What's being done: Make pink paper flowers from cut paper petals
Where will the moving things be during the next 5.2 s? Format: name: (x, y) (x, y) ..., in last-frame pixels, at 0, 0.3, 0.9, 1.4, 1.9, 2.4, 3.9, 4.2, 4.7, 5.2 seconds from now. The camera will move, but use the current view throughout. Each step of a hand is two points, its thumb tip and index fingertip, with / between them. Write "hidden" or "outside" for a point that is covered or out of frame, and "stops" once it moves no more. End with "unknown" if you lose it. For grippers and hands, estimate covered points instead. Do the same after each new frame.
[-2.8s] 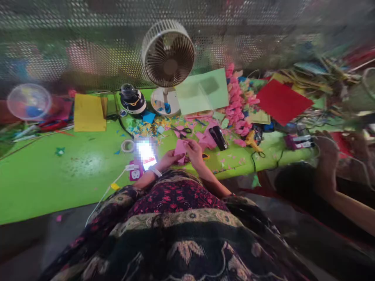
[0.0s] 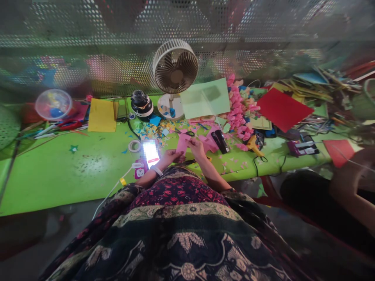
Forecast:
pink paper piece: (183, 144) (182, 141) (182, 144) (180, 148) (176, 144) stops
black and yellow utility knife: (190, 162) (190, 162) (190, 162) (190, 162) (192, 160) (198, 155) (196, 154) (194, 154) stops
right hand: (184, 139)/(189, 145) (186, 139)/(188, 147) (183, 151)/(184, 157) (181, 156)/(185, 161) (200, 164)/(197, 159) (201, 161)/(198, 155) (200, 159)/(198, 152) (199, 158)/(195, 152) (198, 160)/(194, 153) (197, 160)/(193, 153)

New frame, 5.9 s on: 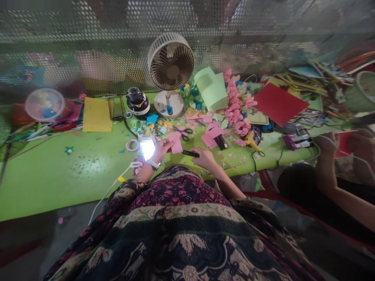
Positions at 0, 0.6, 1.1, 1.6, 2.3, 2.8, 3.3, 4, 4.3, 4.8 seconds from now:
pink paper piece: (175, 142) (176, 143) (183, 147) (180, 150) (197, 144) (192, 145) (186, 149) stops
pink paper piece: hidden hidden hidden (186, 143) (206, 141) (206, 138) (204, 141) stops
black and yellow utility knife: (191, 154) (190, 158) (190, 162) stops
left hand: (177, 142)/(172, 145) (177, 143)/(171, 145) (186, 146)/(176, 149) (185, 146)/(179, 149) (205, 142)/(199, 141) (198, 141)/(194, 143) (190, 144)/(185, 148) (188, 148)/(189, 148) (188, 149)/(189, 148) (189, 150)/(188, 151)
right hand: (195, 159)/(190, 152) (196, 162)/(193, 157) (187, 147)/(190, 151) (184, 143)/(189, 148) (205, 141)/(210, 144) (208, 140)/(209, 143) (191, 152)/(187, 151) (189, 147)/(190, 148) stops

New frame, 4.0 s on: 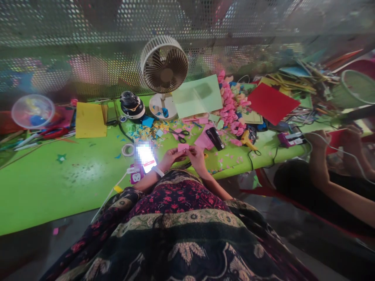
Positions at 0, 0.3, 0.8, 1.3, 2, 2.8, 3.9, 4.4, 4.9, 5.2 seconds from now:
pink paper piece: (183, 148) (183, 149) (184, 149) (182, 148) (187, 149) (180, 152) (169, 148) (169, 146) (173, 149) (174, 148)
black and yellow utility knife: (187, 165) (187, 165) (187, 165) (187, 165) (187, 165) (187, 165) (193, 158) (192, 151) (190, 151) (189, 152)
left hand: (185, 151)/(186, 150) (185, 152)/(186, 150) (186, 153)/(185, 153) (184, 152)/(181, 155) (179, 156)/(176, 158) (179, 152)/(176, 154) (169, 146)/(167, 148) (167, 143)/(166, 145) (173, 145)/(171, 149) (174, 144)/(171, 150)
right hand: (186, 149)/(187, 150) (185, 149)/(188, 149) (186, 146)/(187, 150) (182, 150)/(187, 156) (186, 148)/(193, 156) (185, 159)/(185, 162) (196, 162)/(193, 157) (193, 153)/(191, 148) (192, 153)/(189, 148) (191, 154)/(187, 149)

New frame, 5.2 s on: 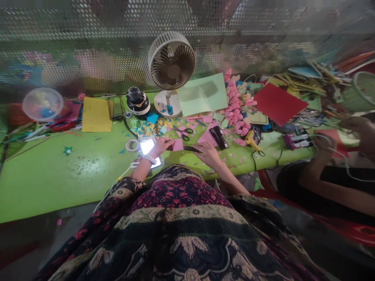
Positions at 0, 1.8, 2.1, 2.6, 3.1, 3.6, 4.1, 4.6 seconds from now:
pink paper piece: (178, 145) (174, 144) (174, 138) (177, 135) (182, 131) stops
black and yellow utility knife: (192, 149) (192, 156) (188, 159) (192, 159) stops
left hand: (177, 141)/(174, 146) (175, 140)/(171, 145) (172, 135)/(171, 140) (172, 134)/(173, 139) (179, 129)/(178, 134) (176, 133)/(175, 131) (181, 143)/(180, 144) (185, 144)/(185, 144)
right hand: (194, 151)/(190, 146) (192, 160)/(189, 156) (191, 154)/(190, 152) (191, 134)/(188, 133) (195, 136)/(193, 135) (193, 137)/(191, 135) (201, 150)/(205, 139) (209, 145)/(207, 141)

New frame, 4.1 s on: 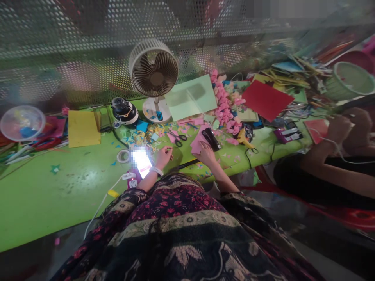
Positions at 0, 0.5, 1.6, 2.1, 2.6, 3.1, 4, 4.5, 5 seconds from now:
pink paper piece: (196, 145) (197, 142) (182, 149) (179, 153) (178, 153) (177, 153) (174, 156) (177, 156) (173, 160)
left hand: (174, 148)/(173, 149) (178, 149)/(178, 149) (179, 145)/(182, 150) (179, 153)/(182, 152) (181, 156)/(183, 151) (182, 157)/(182, 154) (178, 160)/(175, 158) (173, 162)/(170, 161) (174, 163)/(171, 165)
right hand: (195, 153)/(198, 141) (203, 147)/(200, 143) (188, 154)/(180, 153) (182, 151)/(183, 149) (181, 151)/(184, 145) (181, 150)/(182, 152) (177, 158)/(183, 162) (180, 158)/(184, 163) (177, 164)/(181, 166)

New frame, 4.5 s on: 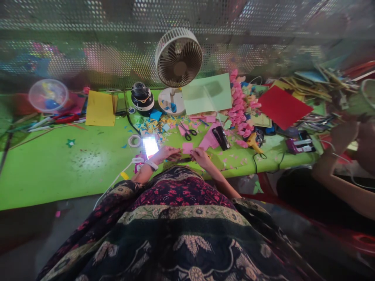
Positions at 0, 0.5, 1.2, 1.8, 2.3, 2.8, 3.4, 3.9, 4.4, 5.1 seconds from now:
pink paper piece: (187, 148) (183, 150) (179, 150) (176, 147) (177, 147) (181, 149) (180, 149) (180, 147) (179, 140) (178, 130)
black and yellow utility knife: (186, 159) (186, 159) (187, 159) (200, 155) (202, 153) (197, 152) (195, 152) (195, 154) (190, 158) (195, 158)
left hand: (182, 152)/(179, 152) (184, 154)/(179, 156) (181, 149)/(177, 151) (177, 146)/(172, 149) (177, 146)/(172, 149) (182, 149)/(178, 151) (184, 146)/(181, 151) (183, 143)/(180, 147) (182, 137)/(179, 139) (182, 131)/(177, 134)
right hand: (189, 151)/(192, 157) (185, 156)/(188, 158) (190, 159)/(188, 157) (206, 161)/(204, 157) (208, 159)/(206, 154) (205, 156)/(201, 150) (204, 156)/(200, 151) (203, 157)/(199, 152) (198, 162)/(195, 157) (190, 136)/(191, 132)

